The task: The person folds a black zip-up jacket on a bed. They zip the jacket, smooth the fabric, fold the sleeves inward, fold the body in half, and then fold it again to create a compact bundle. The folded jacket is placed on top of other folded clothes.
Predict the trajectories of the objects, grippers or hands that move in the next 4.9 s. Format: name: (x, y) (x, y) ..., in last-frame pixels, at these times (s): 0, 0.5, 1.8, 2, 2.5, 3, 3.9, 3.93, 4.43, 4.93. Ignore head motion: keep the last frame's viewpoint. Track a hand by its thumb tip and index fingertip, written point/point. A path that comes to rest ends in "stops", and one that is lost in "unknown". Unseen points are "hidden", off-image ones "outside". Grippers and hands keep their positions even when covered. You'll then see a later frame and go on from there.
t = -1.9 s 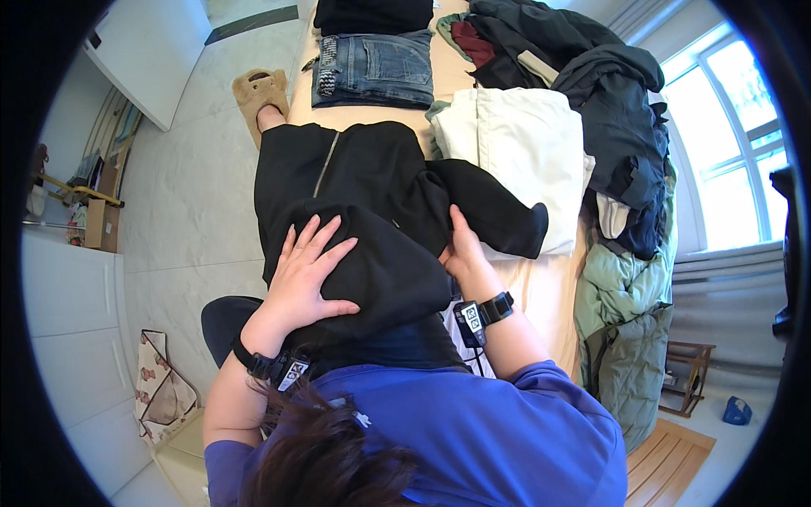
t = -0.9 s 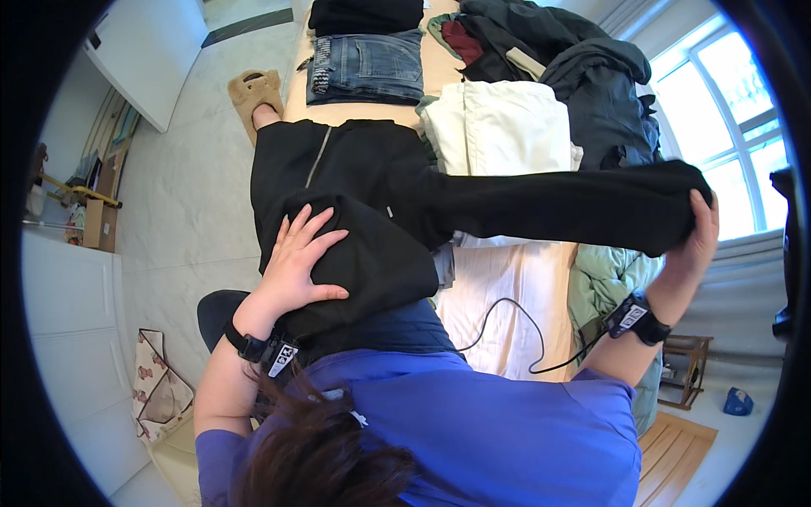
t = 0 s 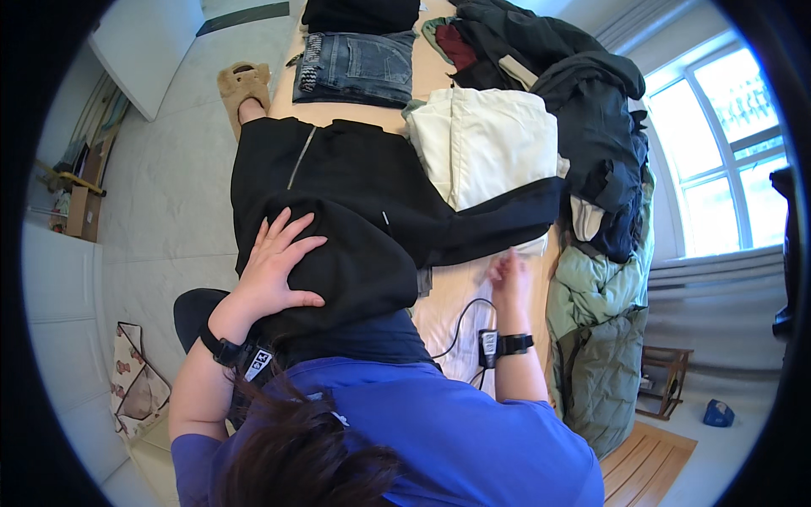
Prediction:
black zip-up jacket: (340, 221) (357, 225) (360, 204) (356, 212) (356, 220) (363, 223) (345, 244) (347, 245) (349, 245) (345, 236)
left hand: (318, 302)/(321, 242) (356, 215)/(358, 196) (396, 289)/(411, 266) (367, 281)/(386, 274) (354, 299)/(364, 300) (358, 315)/(356, 313) (264, 324)/(280, 290) (261, 324)/(278, 293) (380, 348)/(395, 338) (426, 354)/(426, 349)
right hand: (517, 246)/(510, 257) (437, 262)/(437, 257) (521, 234)/(512, 221) (514, 236)/(511, 235) (415, 298)/(417, 295) (394, 320)/(382, 291) (426, 349)/(420, 351) (426, 350)/(421, 352) (425, 362)/(418, 358) (457, 284)/(456, 287)

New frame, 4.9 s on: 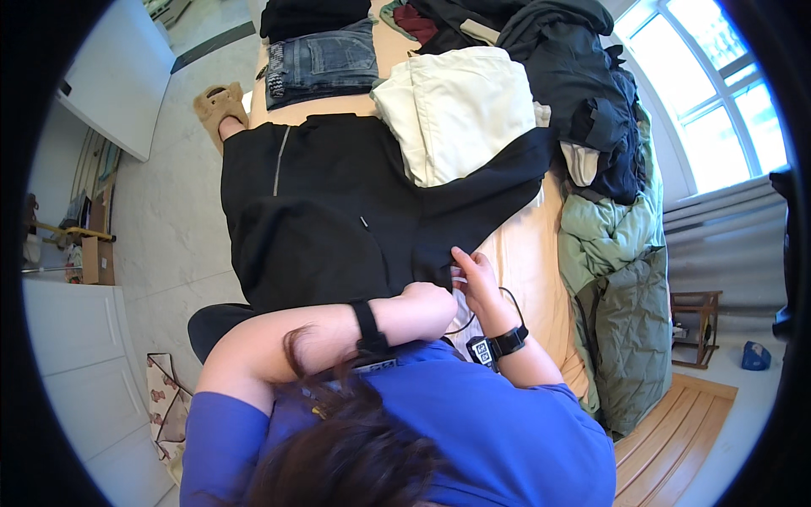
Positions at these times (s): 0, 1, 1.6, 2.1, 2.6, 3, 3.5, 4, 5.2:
black zip-up jacket: (332, 221) (294, 238) (298, 230) (302, 229) (316, 228) (299, 234) (303, 230) (302, 229) (277, 237)
left hand: (432, 325)/(432, 320) (447, 302)/(439, 296) (421, 308)/(434, 299) (294, 288)/(316, 305) (235, 272)/(274, 281) (236, 257)/(248, 271) (231, 229)/(241, 230) (224, 239)/(218, 240) (272, 262)/(311, 276)
right hand: (455, 250)/(457, 254) (321, 260)/(317, 246) (427, 295)/(421, 274) (378, 206)/(367, 183) (421, 187)/(426, 176) (411, 290)/(398, 246) (408, 203)/(402, 184) (426, 192)/(434, 185) (301, 242)/(261, 214)

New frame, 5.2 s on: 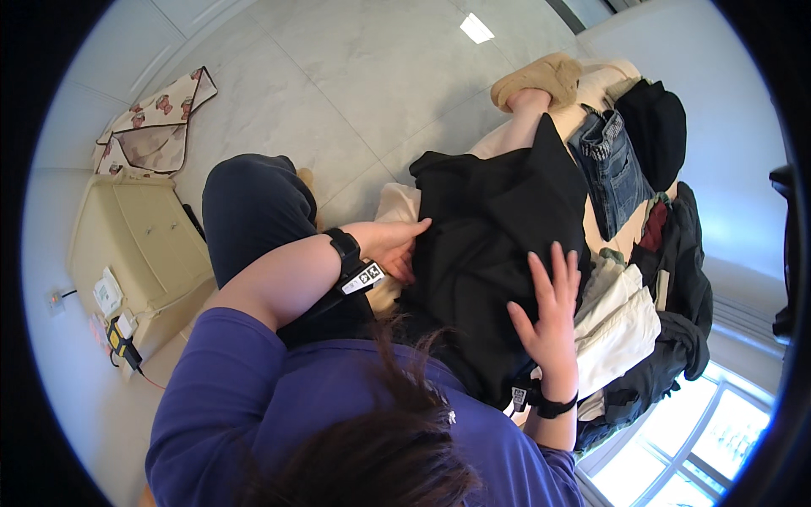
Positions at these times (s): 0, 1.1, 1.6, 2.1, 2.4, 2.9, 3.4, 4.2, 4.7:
black zip-up jacket: (492, 253) (501, 236) (498, 233) (494, 238) (522, 235) (524, 246) (537, 273) (513, 270) (498, 270)
left hand: (431, 221)/(429, 262) (446, 170)/(467, 187) (437, 151)/(461, 157) (437, 174)/(454, 179) (434, 146)/(463, 171) (429, 135)/(442, 145) (465, 254)/(514, 245) (383, 207)/(418, 186) (341, 187)/(370, 165)
right hand: (515, 305)/(533, 257) (523, 296)/(536, 259) (521, 293)/(537, 253) (516, 289)/(529, 247) (410, 223)/(430, 211) (416, 217)/(421, 212) (378, 289)/(378, 275) (549, 315)/(570, 297) (582, 287)/(583, 285)

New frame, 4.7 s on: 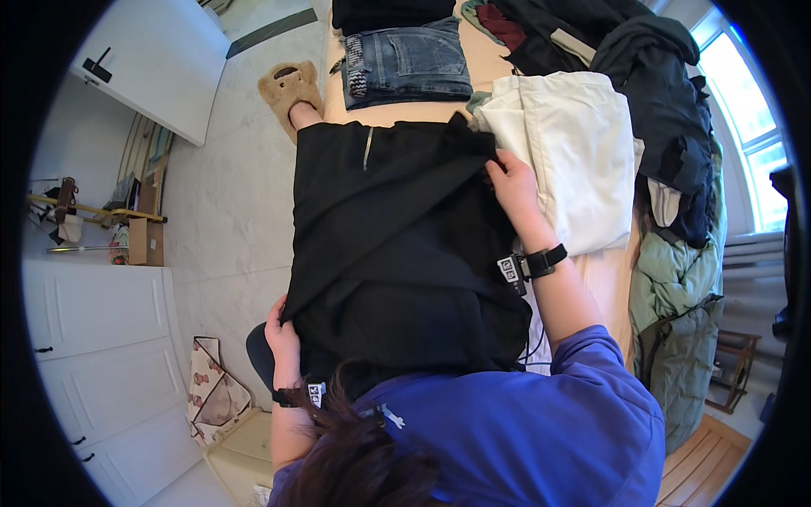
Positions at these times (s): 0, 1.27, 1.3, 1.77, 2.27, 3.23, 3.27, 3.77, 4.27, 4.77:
black zip-up jacket: (403, 251) (402, 253) (403, 252) (391, 246) (383, 234) (401, 228) (399, 229) (386, 211) stops
left hand: (288, 323)/(285, 295) (322, 328)/(323, 322) (324, 327)/(325, 324) (321, 251)/(336, 242) (312, 216)/(325, 208) (295, 170)/(312, 169) (298, 161)/(313, 162) (257, 153)/(254, 155) (289, 147)/(283, 135) (257, 135)/(248, 141)
right hand: (487, 160)/(489, 155) (496, 199)/(514, 190) (494, 192)/(513, 179) (462, 177)/(453, 166) (443, 160)/(433, 157) (478, 149)/(488, 131) (477, 152)/(488, 132) (489, 115)/(489, 105) (463, 131)/(467, 120) (488, 127)/(497, 121)

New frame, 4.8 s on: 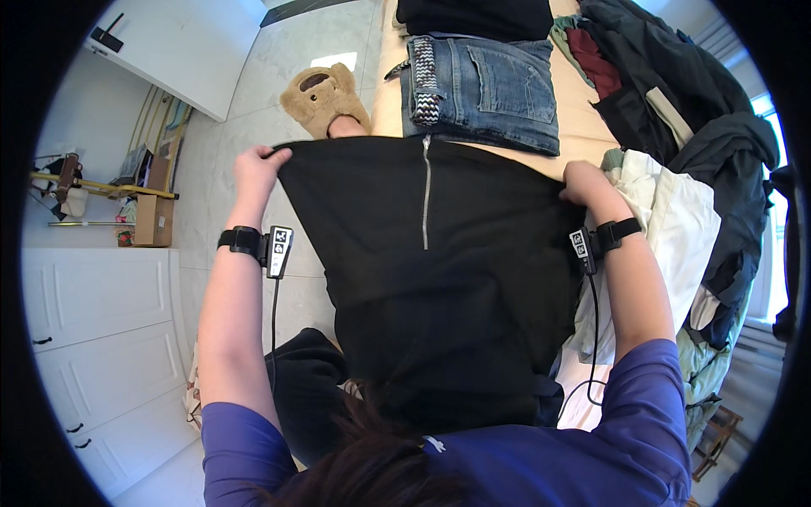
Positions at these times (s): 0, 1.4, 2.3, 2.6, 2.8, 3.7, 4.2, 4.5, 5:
black zip-up jacket: (444, 279) (442, 255) (450, 255) (438, 249) (448, 254) (443, 213) (444, 234) (432, 237) (448, 256)
left hand: (286, 151)/(273, 156) (220, 162)/(204, 174) (308, 177)/(331, 179) (265, 161)/(266, 171) (308, 174)/(306, 183) (268, 104)/(276, 104) (320, 167)/(342, 177) (312, 197)/(336, 199) (328, 244)/(353, 240)
right hand: (563, 191)/(573, 184) (594, 138)/(603, 135) (566, 144)/(573, 140) (590, 117)/(602, 120) (563, 132)/(572, 121) (586, 96)/(591, 97) (482, 98)/(483, 82) (457, 80)/(466, 68) (546, 180)/(565, 185)

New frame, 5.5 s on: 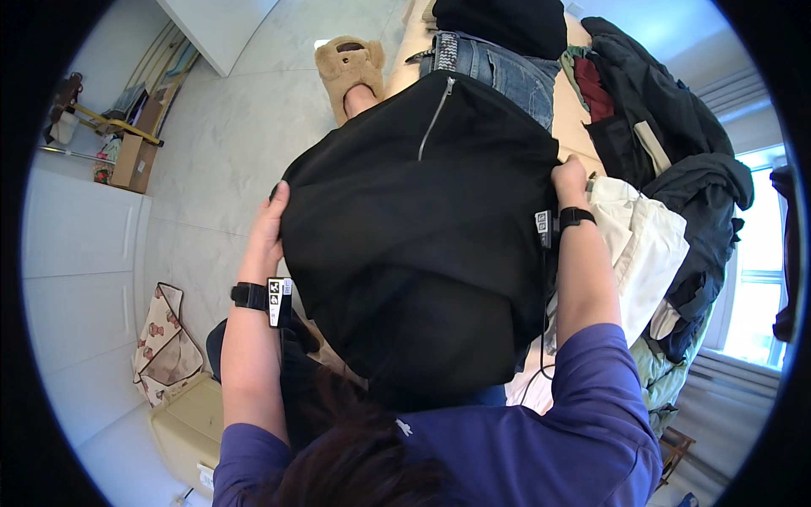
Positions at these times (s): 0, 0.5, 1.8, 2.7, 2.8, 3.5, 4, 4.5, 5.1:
black zip-up jacket: (421, 234) (420, 235) (410, 247) (430, 248) (430, 252) (402, 262) (406, 256) (399, 257) (405, 252)
left hand: (280, 181)/(303, 187) (311, 218)/(333, 214) (306, 224)/(310, 220) (355, 339)/(346, 287) (360, 351)/(353, 291) (358, 344)/(357, 283) (373, 350)/(378, 298) (361, 298)/(381, 274) (376, 297)/(386, 266)
right hand: (556, 166)/(563, 162) (517, 224)/(542, 218) (536, 191)/(538, 184) (554, 234)/(553, 230) (556, 220)/(552, 215) (365, 180)/(375, 173) (377, 160)/(390, 152) (366, 209)/(381, 210) (363, 194)/(367, 187)

